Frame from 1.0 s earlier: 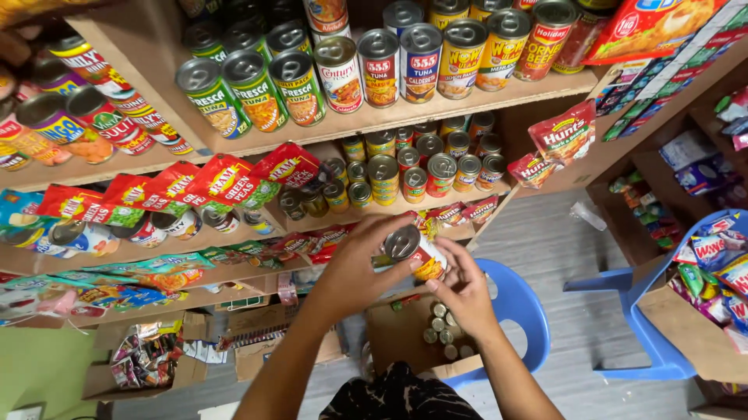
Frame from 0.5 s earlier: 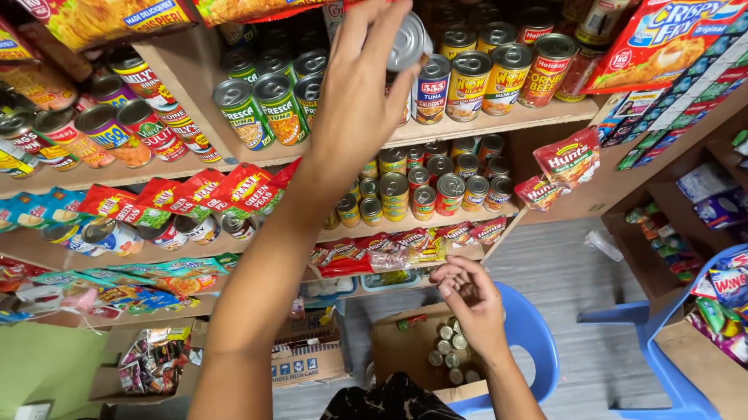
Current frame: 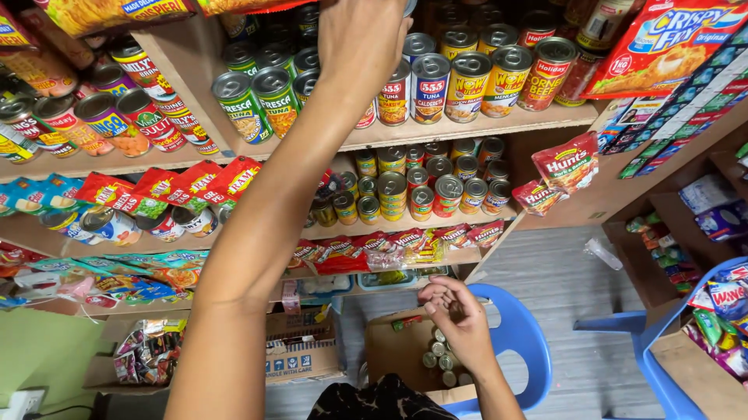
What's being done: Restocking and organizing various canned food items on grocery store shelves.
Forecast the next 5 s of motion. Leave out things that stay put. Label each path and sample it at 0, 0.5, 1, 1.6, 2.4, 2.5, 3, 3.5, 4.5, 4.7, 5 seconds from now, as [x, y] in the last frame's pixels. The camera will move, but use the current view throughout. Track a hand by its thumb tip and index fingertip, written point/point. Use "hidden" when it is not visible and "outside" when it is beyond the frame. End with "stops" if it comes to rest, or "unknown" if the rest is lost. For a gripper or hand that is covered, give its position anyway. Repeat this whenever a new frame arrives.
small red-labeled can: [449, 378] [449, 378] [449, 378] [449, 378] [449, 378] [449, 378] [449, 378] [438, 366] [412, 336] [412, 312] [458, 199]
left hand: [405, 22]/[400, 0] [391, 28]/[393, 18] [392, 41]/[394, 33] [405, 113]/[404, 69] unknown
right hand: [428, 307]/[432, 279] [424, 305]/[426, 280] [419, 307]/[420, 282] [420, 304]/[418, 286] [438, 326]/[436, 317] [440, 336]/[438, 329] [440, 350]/[443, 344] [430, 359]/[442, 347] [413, 319]/[414, 289] [409, 304]/[414, 273] [444, 207]/[464, 180]

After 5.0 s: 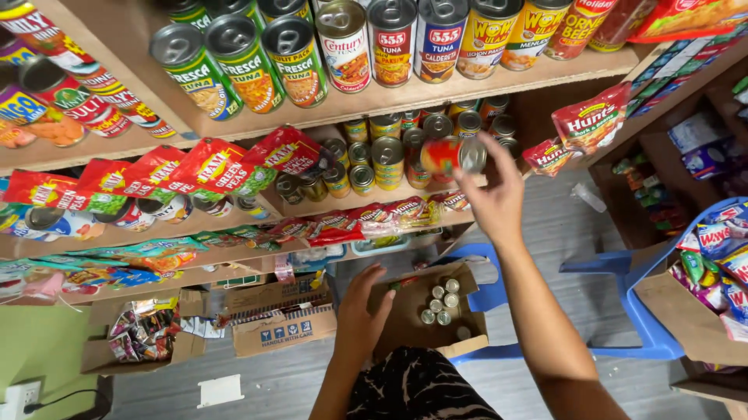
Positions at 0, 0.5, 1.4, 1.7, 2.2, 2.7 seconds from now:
left hand: [392, 296]/[381, 271] [378, 301]/[371, 284] [378, 306]/[371, 287] [376, 306]/[368, 288] [394, 310]/[388, 290] [420, 326]/[416, 308]
right hand: [455, 174]/[477, 139] [426, 94]/[426, 77] [407, 97]/[408, 77] [406, 106]/[407, 85] [444, 269]/[442, 262] [449, 324]/[450, 319]

